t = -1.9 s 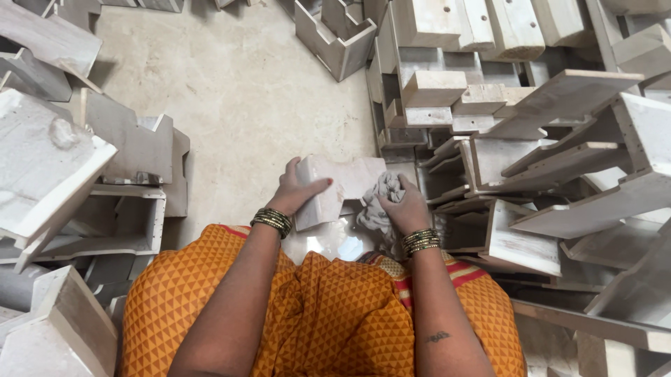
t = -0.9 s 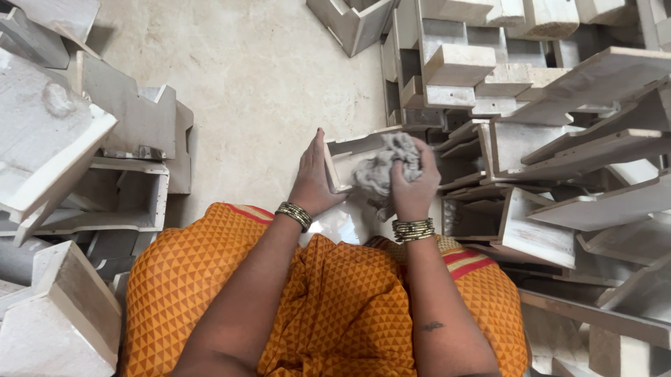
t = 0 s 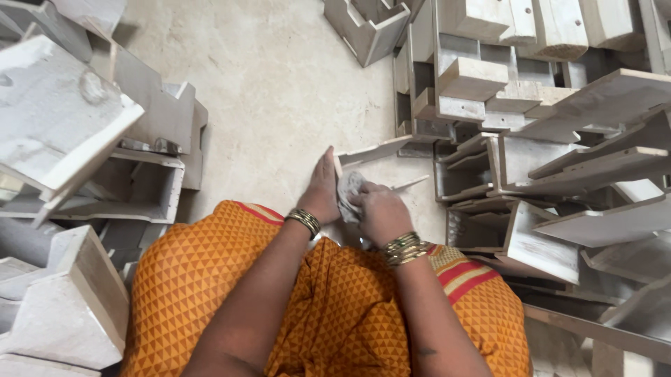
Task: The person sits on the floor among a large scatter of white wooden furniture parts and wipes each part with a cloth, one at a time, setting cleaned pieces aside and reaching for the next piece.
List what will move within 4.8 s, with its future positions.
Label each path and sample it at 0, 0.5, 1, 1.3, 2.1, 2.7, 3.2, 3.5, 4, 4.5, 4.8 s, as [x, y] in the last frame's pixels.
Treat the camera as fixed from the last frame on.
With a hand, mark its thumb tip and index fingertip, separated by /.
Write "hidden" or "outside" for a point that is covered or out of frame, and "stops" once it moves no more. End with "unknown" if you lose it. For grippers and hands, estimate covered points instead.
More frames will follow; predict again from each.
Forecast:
white U-shaped wooden furniture part: [377, 176] [381, 174] [369, 173] [362, 185] [349, 187] [358, 204] [355, 201] [360, 204] [368, 199] [367, 196] [357, 199]
grey cloth: [351, 195] [353, 197] [382, 193] [384, 197] [428, 206] [416, 213] [384, 197] [398, 197] [429, 206] [345, 175] [371, 176]
left hand: [345, 200]/[328, 144] [344, 200]/[334, 144] [341, 206]/[324, 145] [332, 211]/[319, 150] [323, 216]/[304, 151] [321, 228]/[316, 162] [324, 227]/[316, 161] [329, 232]/[323, 165] [337, 221]/[327, 155] [336, 219]/[327, 165] [337, 226]/[326, 163]
right hand: [357, 214]/[349, 199] [367, 206]/[352, 186] [402, 197]/[394, 180] [390, 204]/[385, 188] [435, 205]/[445, 194] [417, 212]/[419, 198] [383, 222]/[380, 194] [399, 219]/[400, 195] [435, 207]/[440, 199] [344, 189]/[335, 170] [367, 188]/[370, 181]

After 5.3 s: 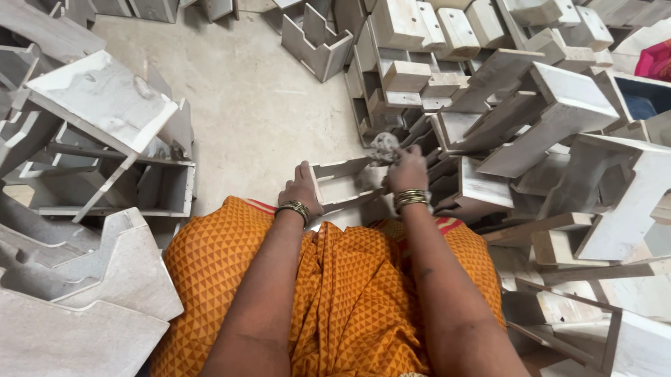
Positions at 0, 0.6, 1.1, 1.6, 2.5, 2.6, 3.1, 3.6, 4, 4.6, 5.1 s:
white U-shaped wooden furniture part: [346, 182] [342, 187] [348, 185] [341, 183] [330, 175] [330, 175] [333, 171] [356, 181] [339, 188] [336, 188] [337, 183]
grey cloth: [381, 159] [347, 181] [378, 160] [358, 159] [381, 192] [378, 201] [375, 192] [364, 197] [399, 155] [341, 156] [425, 104]
left hand: [321, 214]/[303, 161] [321, 215]/[306, 163] [326, 217]/[310, 161] [314, 212]/[306, 159] [287, 206]/[288, 152] [293, 214]/[294, 166] [305, 173]/[287, 145] [344, 171]/[338, 151] [332, 170]/[332, 160] [322, 174]/[323, 164] [319, 175]/[314, 161]
right hand: [397, 163]/[393, 151] [355, 177]/[349, 170] [376, 164]/[380, 155] [356, 171]/[350, 164] [386, 192]/[384, 182] [379, 204]/[375, 189] [373, 176]/[372, 176] [370, 160]/[373, 170] [421, 124]/[413, 130] [336, 137]/[337, 127] [458, 84]/[448, 81]

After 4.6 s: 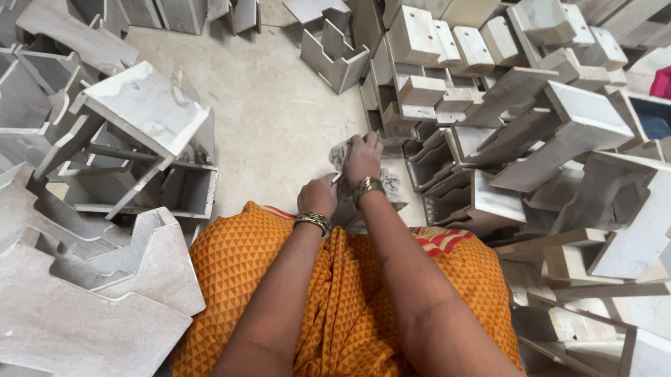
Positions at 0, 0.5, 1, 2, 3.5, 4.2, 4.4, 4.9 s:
white U-shaped wooden furniture part: [349, 197] [350, 191] [353, 201] [357, 196] [366, 187] [353, 169] [355, 166] [356, 172]
grey cloth: [354, 165] [439, 118] [367, 171] [402, 132] [359, 196] [348, 168] [348, 167] [347, 175]
left hand: [336, 183]/[337, 173] [333, 183]/[328, 170] [336, 193]/[336, 151] [341, 193]/[338, 150] [356, 191]/[333, 158] [337, 174]/[327, 140] [339, 173]/[331, 138] [343, 169]/[336, 141]
right hand: [351, 147]/[352, 137] [473, 99]/[463, 97] [372, 174]/[382, 151] [424, 114]/[418, 113] [341, 215]/[348, 185] [344, 203]/[342, 182] [350, 213]/[358, 183] [339, 202]/[337, 178]

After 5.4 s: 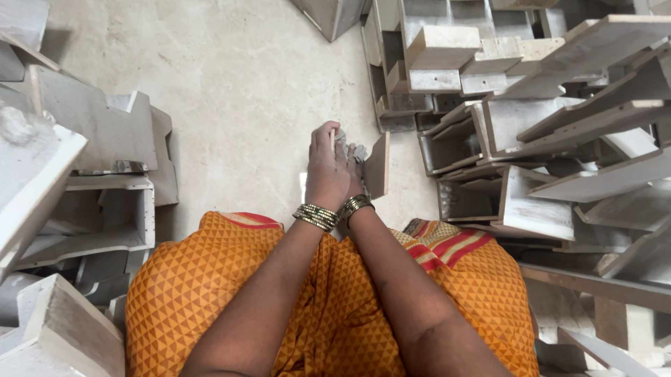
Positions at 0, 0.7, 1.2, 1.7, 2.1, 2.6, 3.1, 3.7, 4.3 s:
white U-shaped wooden furniture part: [359, 170] [355, 174] [346, 170] [359, 178] [356, 175] [350, 179] [355, 171] [353, 168] [344, 177]
grey cloth: [352, 155] [363, 209] [336, 210] [348, 160] [336, 179] [333, 212] [342, 190] [347, 179] [327, 218]
left hand: [340, 145]/[336, 125] [333, 165]/[336, 128] [326, 141]/[319, 124] [328, 142]/[332, 131] [329, 149]/[328, 129] [330, 147]/[329, 128] [333, 149]/[331, 128] [333, 143]/[331, 124] [329, 140]/[311, 122]
right hand: [314, 176]/[325, 141] [320, 205]/[335, 192] [342, 218]/[339, 190] [336, 172]/[336, 160] [322, 182]/[326, 174] [333, 221]/[336, 214] [320, 164]/[332, 141] [314, 186]/[319, 156] [327, 225]/[321, 221]

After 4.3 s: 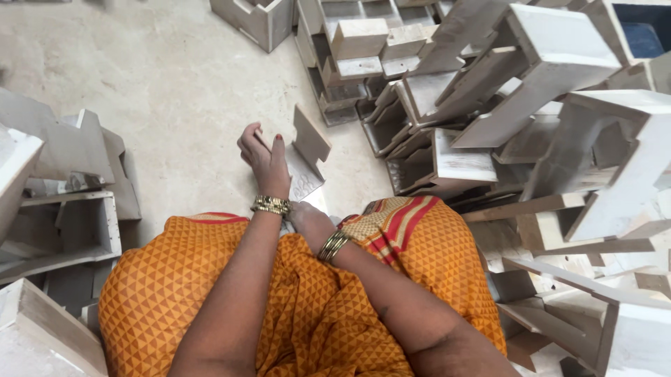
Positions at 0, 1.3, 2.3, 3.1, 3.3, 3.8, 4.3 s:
white U-shaped wooden furniture part: [297, 162] [296, 151] [315, 160] [316, 159] [315, 160] stops
grey cloth: [292, 213] [327, 165] [316, 169] [308, 168] [308, 169] [307, 198] [307, 191]
left hand: [280, 136]/[261, 122] [276, 130]/[252, 111] [298, 150]/[289, 142] [297, 149]/[293, 139] [294, 150]/[291, 140] [293, 146]/[290, 139] [293, 144]/[289, 141]
right hand: [294, 219]/[287, 216] [328, 151]/[346, 127] [288, 183]/[300, 160] [285, 171]/[291, 161] [286, 178]/[291, 165] [303, 217]/[307, 212] [301, 196]/[302, 185]

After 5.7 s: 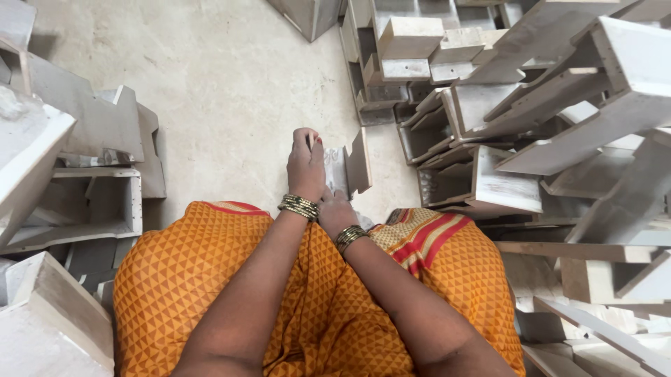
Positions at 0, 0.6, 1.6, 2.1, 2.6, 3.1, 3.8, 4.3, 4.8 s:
white U-shaped wooden furniture part: [335, 168] [339, 156] [344, 145] [347, 153] [349, 163] [342, 167] [346, 168] [349, 160] [346, 161]
grey cloth: [327, 196] [329, 196] [368, 203] [334, 124] [332, 143] [370, 141] [386, 137] [386, 174] [347, 146]
left hand: [318, 141]/[315, 136] [331, 141]/[307, 126] [310, 135]/[292, 128] [306, 140]/[290, 124] [304, 141]/[300, 126] [317, 149]/[303, 131] stops
right hand: [319, 207]/[316, 202] [323, 200]/[330, 162] [370, 174]/[385, 181] [324, 151]/[329, 124] [328, 184]/[318, 171] [361, 169]/[361, 148] [394, 146]/[391, 135] [395, 138]/[394, 140] [337, 163]/[353, 137]

